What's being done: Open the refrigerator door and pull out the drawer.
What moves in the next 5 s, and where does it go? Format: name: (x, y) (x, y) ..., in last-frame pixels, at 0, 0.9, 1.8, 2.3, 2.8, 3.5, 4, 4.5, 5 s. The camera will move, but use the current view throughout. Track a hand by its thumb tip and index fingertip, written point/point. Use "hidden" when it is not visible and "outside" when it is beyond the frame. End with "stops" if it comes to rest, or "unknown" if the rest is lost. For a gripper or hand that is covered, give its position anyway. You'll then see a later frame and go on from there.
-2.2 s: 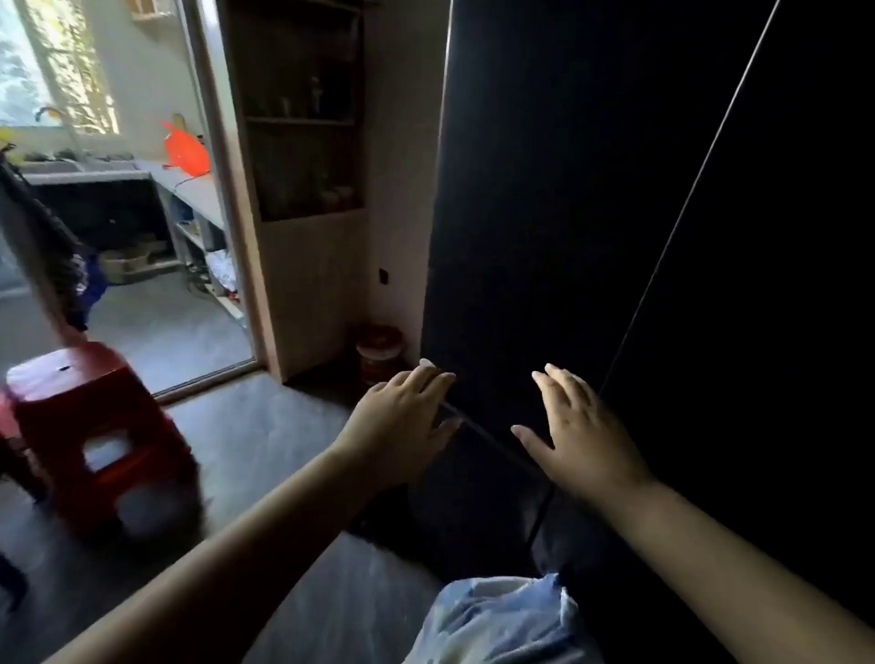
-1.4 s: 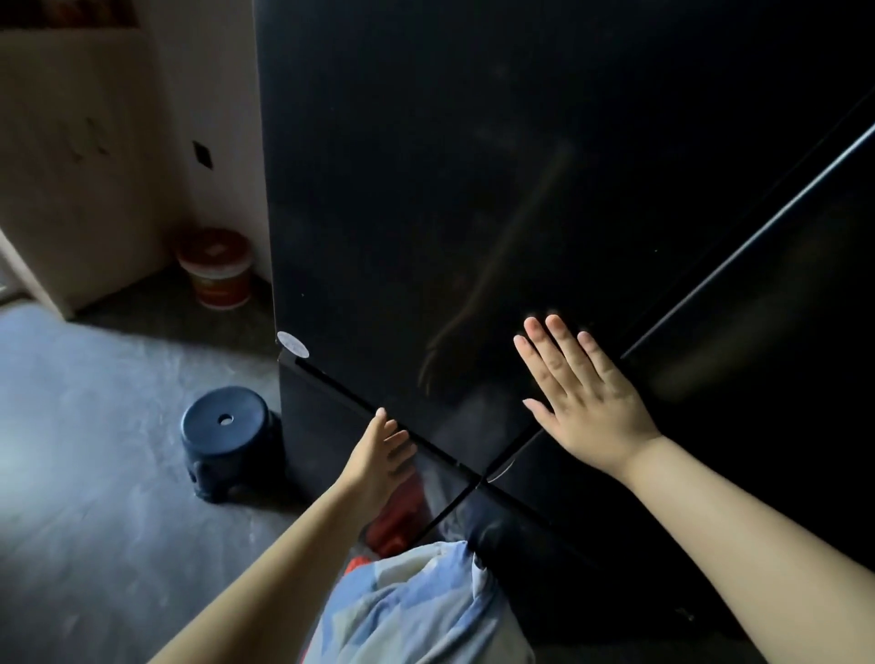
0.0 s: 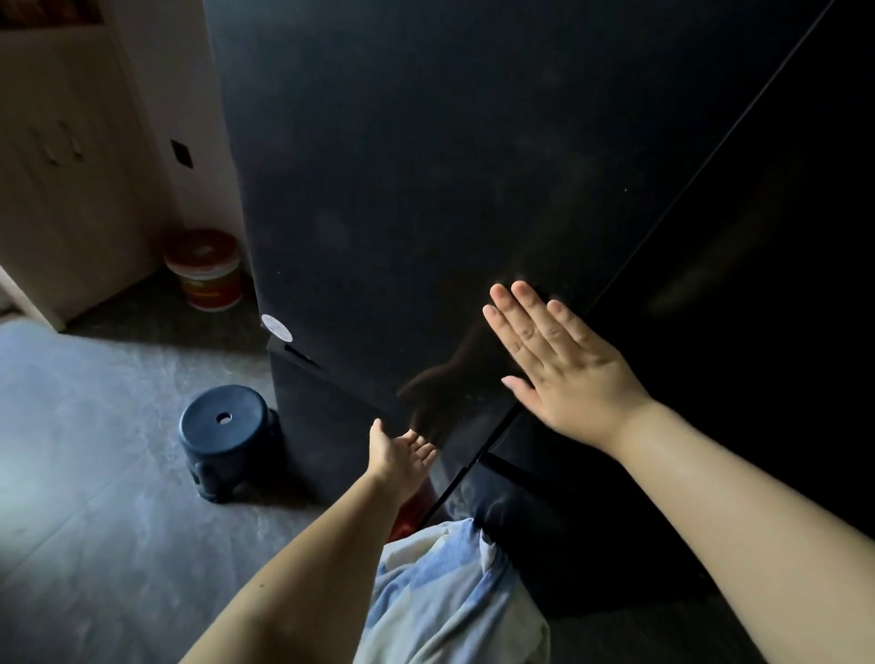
black refrigerator door: (458, 178) (450, 103) outside hidden outside outside outside outside (86, 123)
left hand: (385, 417)/(428, 427) (400, 351)/(376, 340) (338, 381)/(416, 300) (132, 542)/(177, 465) outside (21, 482)/outside outside (150, 391)/(113, 310) (278, 381)/(292, 320)
right hand: (500, 368)/(492, 302) (517, 394)/(579, 331) (439, 482)/(516, 404) (239, 586)/(264, 478) (174, 541)/(149, 470) (174, 418)/(139, 347) (148, 402)/(106, 327) (221, 371)/(199, 312) (418, 297)/(440, 249)

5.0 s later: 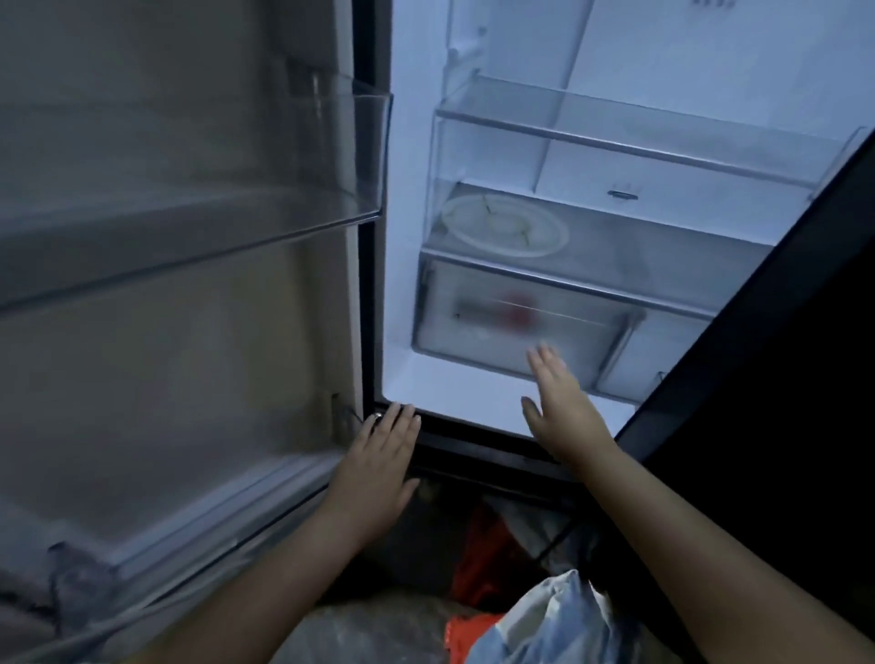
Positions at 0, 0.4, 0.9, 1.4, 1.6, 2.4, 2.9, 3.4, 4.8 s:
black refrigerator door: (171, 301) (262, 346) stops
clear plastic refrigerator drawer: (520, 322) (520, 322) (520, 322) (520, 322) (520, 322) (524, 333) (521, 364) (531, 362) (517, 341)
left hand: (406, 504)/(398, 437) (494, 330)/(458, 291) (489, 282)/(473, 294) (457, 293)/(482, 305) (452, 293)/(481, 308) (434, 321)/(469, 337) (425, 360)/(464, 373) (487, 331)/(498, 328) (525, 388)/(529, 360)
right hand: (525, 391)/(532, 340) (566, 325)/(582, 274) (579, 329)/(580, 276) (571, 317)/(584, 283) (592, 321)/(577, 326) (619, 350)/(573, 359) (630, 400)/(574, 408) (604, 381)/(591, 380) (601, 377)/(592, 383)

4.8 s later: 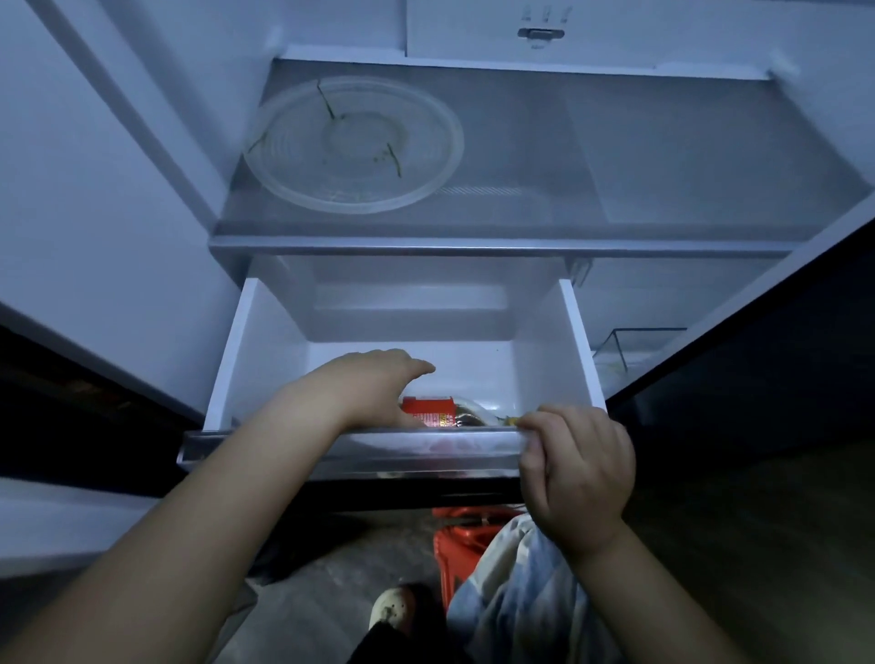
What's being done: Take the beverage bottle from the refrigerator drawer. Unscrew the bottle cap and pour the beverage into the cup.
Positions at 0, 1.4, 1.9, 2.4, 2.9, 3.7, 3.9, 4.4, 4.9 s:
clear plastic refrigerator drawer: (403, 376) (413, 369) (400, 388) (405, 402) hidden hidden hidden hidden hidden
cola bottle with red label: (427, 413) (422, 400) (429, 364) (424, 318) hidden hidden hidden hidden hidden
yellow bottle cap: (515, 422) (502, 391) (514, 342) (499, 189) hidden hidden hidden hidden hidden
left hand: (435, 421)/(439, 359) (410, 431)/(409, 384) (423, 404)/(421, 352) (464, 378)/(413, 259) unknown
right hand: (536, 421)/(524, 419) (530, 419)/(520, 420) (534, 423)/(524, 425) (528, 433)/(527, 439) unknown

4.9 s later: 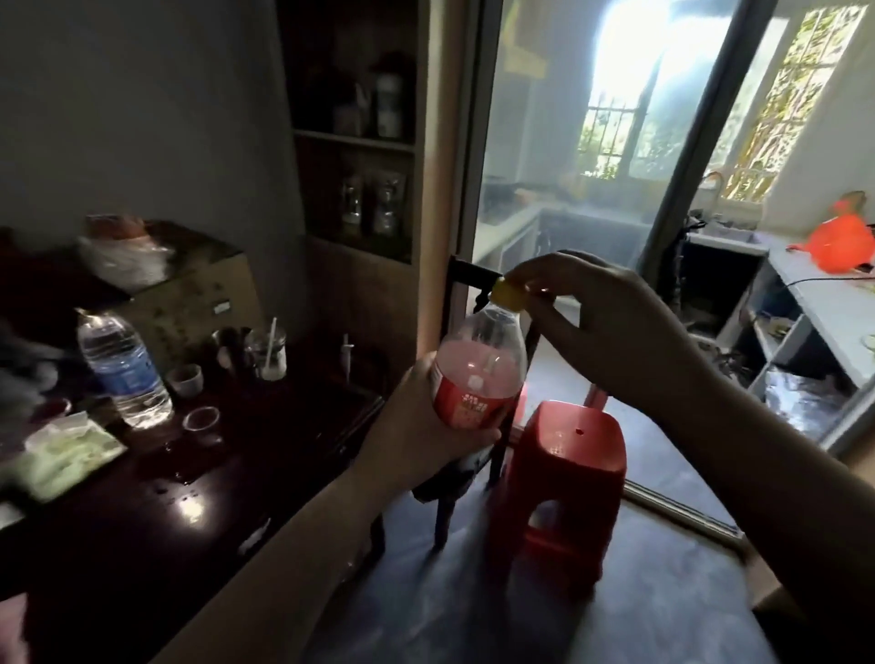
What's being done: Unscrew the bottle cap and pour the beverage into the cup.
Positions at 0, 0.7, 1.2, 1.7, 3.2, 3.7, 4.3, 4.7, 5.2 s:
cola bottle with red label: (474, 387) (376, 393) (260, 362) (197, 367) (206, 329) (191, 325) stops
yellow bottle cap: (510, 294) (383, 322) (260, 290) (184, 297) (212, 274) (200, 264) (192, 272) (194, 268) (201, 278)
left hand: (503, 439)/(469, 362) (403, 421)/(375, 376) (291, 381)/(251, 347) (222, 382)/(185, 350) (227, 347)/(187, 312) (217, 341)/(172, 311) (214, 338)/(163, 316) (217, 335)/(170, 310) (214, 330)/(162, 317)
right hand: (516, 293)/(501, 281) (381, 316)/(374, 310) (248, 295)/(258, 294) (176, 302)/(183, 300) (198, 272)/(209, 269) (185, 269)/(198, 261) (179, 272)/(196, 268) (188, 264)/(191, 266) (192, 273)/(201, 278)

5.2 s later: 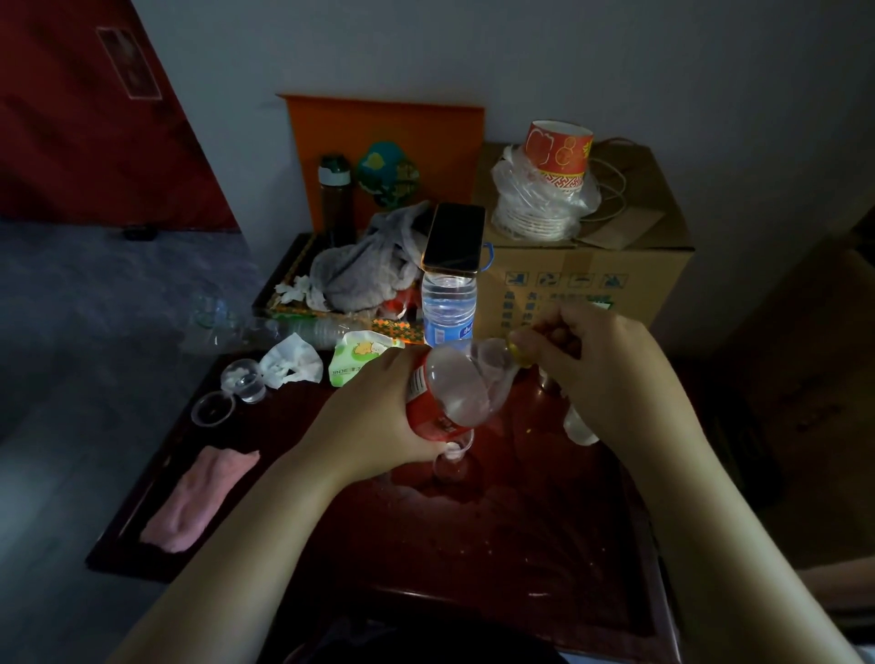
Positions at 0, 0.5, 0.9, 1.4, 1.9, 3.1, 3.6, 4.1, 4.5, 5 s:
cola bottle with red label: (453, 394) (436, 394) (433, 396) (440, 399) (438, 400) (400, 408) (382, 406) stops
yellow bottle cap: (524, 346) (501, 335) (497, 346) (509, 340) (505, 340) (565, 394) (566, 409) (560, 416) stops
left hand: (466, 448)/(445, 352) (441, 451)/(438, 353) (436, 452)/(435, 354) (441, 454)/(440, 361) (439, 455)/(437, 363) (399, 453)/(383, 383) (378, 444)/(369, 381) (370, 443)/(366, 384) stops
right hand: (511, 334)/(527, 340) (497, 353)/(497, 285) (485, 337)/(498, 333) (483, 336)/(511, 341) (483, 348)/(501, 300) (547, 403)/(559, 378) (548, 419)/(561, 393) (541, 425)/(556, 400) stops

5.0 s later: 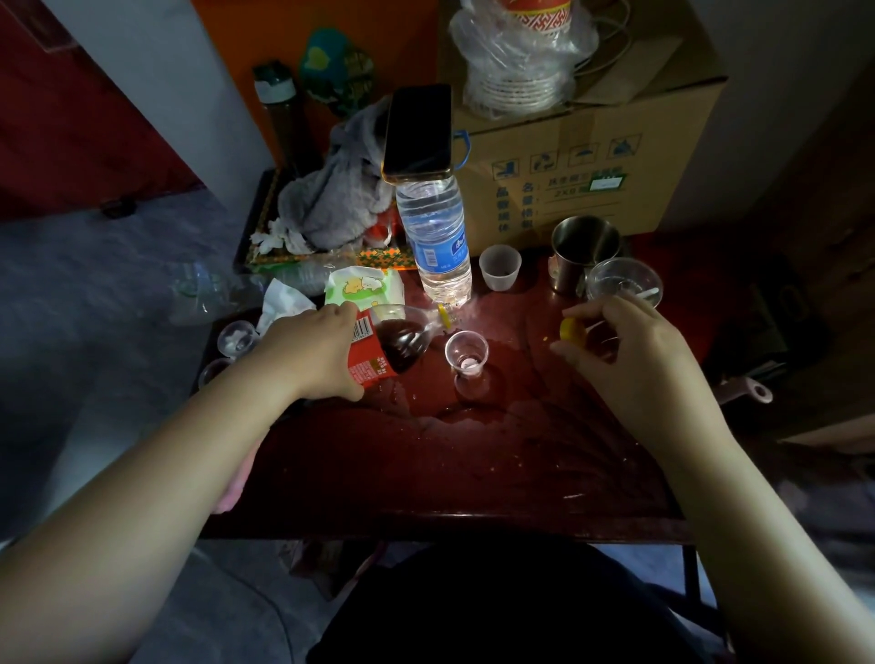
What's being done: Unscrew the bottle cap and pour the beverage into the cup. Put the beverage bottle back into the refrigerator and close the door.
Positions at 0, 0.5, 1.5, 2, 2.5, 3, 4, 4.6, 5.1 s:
cola bottle with red label: (369, 348) (368, 344) (371, 341) (374, 340) (373, 341) (376, 346) (367, 376) (162, 552) outside
yellow bottle cap: (571, 331) (575, 332) (577, 335) (579, 336) (575, 335) (575, 333) (402, 296) (87, 510) hidden
left hand: (363, 390)/(349, 329) (366, 385)/(351, 325) (365, 382)/(354, 315) (368, 381)/(357, 313) (367, 383)/(355, 316) (372, 390)/(356, 329) (391, 418)/(340, 352) (207, 595)/(111, 526) outside
right hand: (552, 346)/(564, 315) (555, 346)/(566, 316) (557, 350)/(568, 320) (559, 351)/(572, 323) (556, 348)/(568, 321) (554, 347)/(566, 318) (388, 312)/(393, 284) (98, 538)/(61, 503) unknown

